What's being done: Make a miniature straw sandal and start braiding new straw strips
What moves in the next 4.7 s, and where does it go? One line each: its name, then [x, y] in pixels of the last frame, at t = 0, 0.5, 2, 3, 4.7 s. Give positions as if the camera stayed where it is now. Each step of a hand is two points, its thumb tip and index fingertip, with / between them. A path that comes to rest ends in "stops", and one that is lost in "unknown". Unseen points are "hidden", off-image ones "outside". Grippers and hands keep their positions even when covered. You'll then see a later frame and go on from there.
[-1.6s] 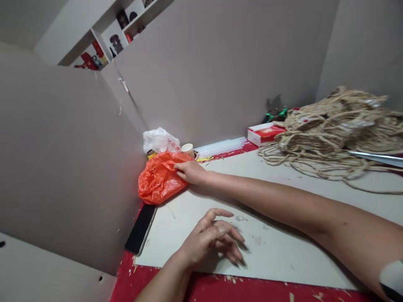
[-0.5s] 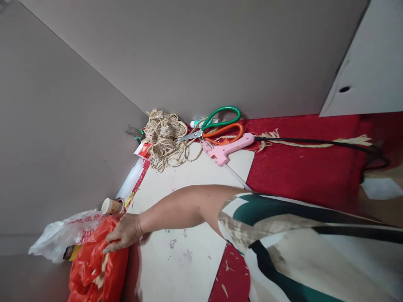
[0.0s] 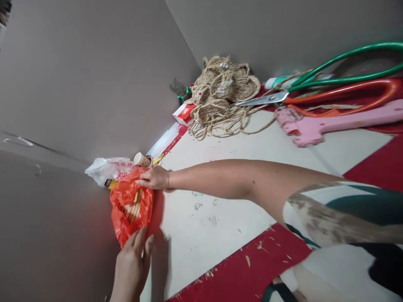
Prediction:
bundle of flat straw strips: hidden hidden [130, 193] [119, 199] hidden
left hand: [147, 237]/[146, 229] [130, 208]/[132, 210] [128, 202]/[126, 199] [114, 198]/[112, 199] unknown
right hand: [137, 183]/[146, 182] [137, 205]/[135, 201] [145, 186]/[132, 173] [146, 184]/[135, 172] [149, 184]/[137, 172]

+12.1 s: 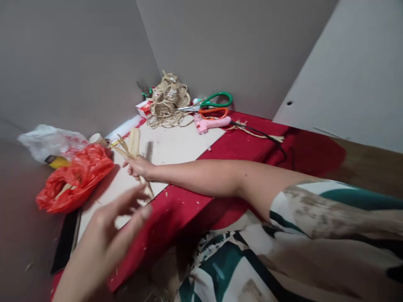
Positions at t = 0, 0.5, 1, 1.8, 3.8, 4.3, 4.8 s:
bundle of flat straw strips: [136, 164] [137, 183] [132, 188] [125, 196] [20, 204] [46, 197] [73, 186]
small thin straw sliver: hidden hidden hidden hidden [129, 176] [123, 179] [119, 181]
left hand: [141, 220]/[138, 197] [137, 167]/[135, 173] unknown
right hand: [124, 158]/[124, 166] [124, 182]/[130, 185] [124, 179]/[126, 191] [125, 161]/[124, 172] [124, 180]/[121, 183] [123, 182]/[119, 184] [120, 184]/[116, 186]

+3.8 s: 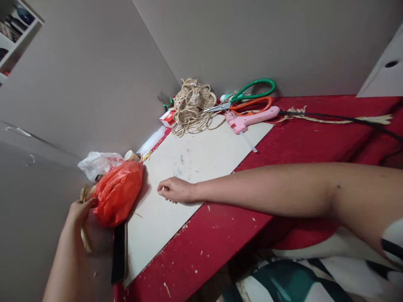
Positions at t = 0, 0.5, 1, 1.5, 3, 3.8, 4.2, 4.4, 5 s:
bundle of flat straw strips: [84, 218] [101, 213] [119, 202] [154, 202] [142, 224] stops
small thin straw sliver: [165, 189] [160, 193] [157, 195] hidden hidden [162, 202] [159, 193] [164, 187] hidden
left hand: [95, 198]/[88, 201] [112, 198]/[111, 198] [129, 195]/[125, 185] [158, 209]/[145, 190] [138, 202]/[159, 201] [138, 202]/[154, 192] [135, 196]/[152, 191] [140, 193]/[154, 190] [143, 195]/[156, 197]
right hand: [161, 194]/[159, 197] [160, 196]/[157, 198] [159, 198]/[155, 200] [158, 186]/[158, 189] [160, 197]/[164, 198] [160, 204]/[165, 201] [162, 191]/[160, 192] [162, 191]/[158, 194] [160, 203]/[156, 204]

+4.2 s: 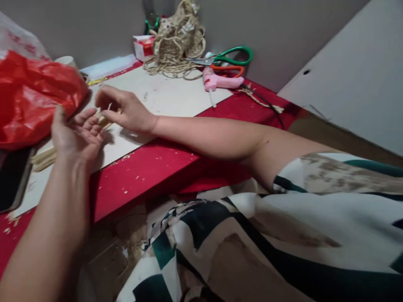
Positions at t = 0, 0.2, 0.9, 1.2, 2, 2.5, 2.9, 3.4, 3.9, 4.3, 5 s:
small thin straw sliver: [99, 112] [108, 106] hidden hidden hidden hidden hidden hidden hidden [93, 122] [102, 125]
left hand: [55, 106]/[88, 108] [65, 104]/[92, 107] [70, 109]/[92, 117] [72, 112]/[95, 116] [66, 113]/[89, 119] [55, 108]/[93, 110] [59, 109]/[95, 112] [77, 115]/[101, 112] [91, 115]/[112, 117] [97, 120]/[110, 120] [99, 121]/[116, 123]
right hand: [104, 110]/[100, 109] [105, 111]/[97, 111] [97, 126]/[90, 125] [97, 126]/[87, 125] [93, 124]/[88, 121] [77, 145]/[78, 139] unknown

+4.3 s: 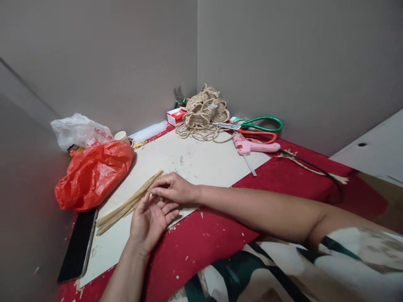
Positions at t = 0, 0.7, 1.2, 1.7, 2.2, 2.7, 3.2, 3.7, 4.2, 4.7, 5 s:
small thin straw sliver: [150, 195] [156, 195] [157, 192] [159, 189] [158, 192] [157, 195] [159, 187] [159, 194] [159, 194] [159, 190] [158, 187]
left hand: [154, 192]/[163, 191] [156, 194]/[169, 195] [159, 194]/[157, 192] [158, 194]/[153, 193] [159, 195]/[155, 196] [158, 194]/[158, 199] [155, 194]/[155, 196] [161, 196]/[160, 195] [158, 198]/[158, 198] [140, 192]/[139, 194] [152, 192]/[152, 198]
right hand: [153, 193]/[149, 197] [160, 194]/[163, 198] [157, 193]/[164, 195] [156, 195]/[165, 189] [156, 196]/[164, 191] [154, 195]/[161, 195] [157, 182]/[165, 186] [157, 192]/[166, 193] [156, 192]/[166, 198] [160, 221]/[162, 224] [157, 182]/[165, 189]

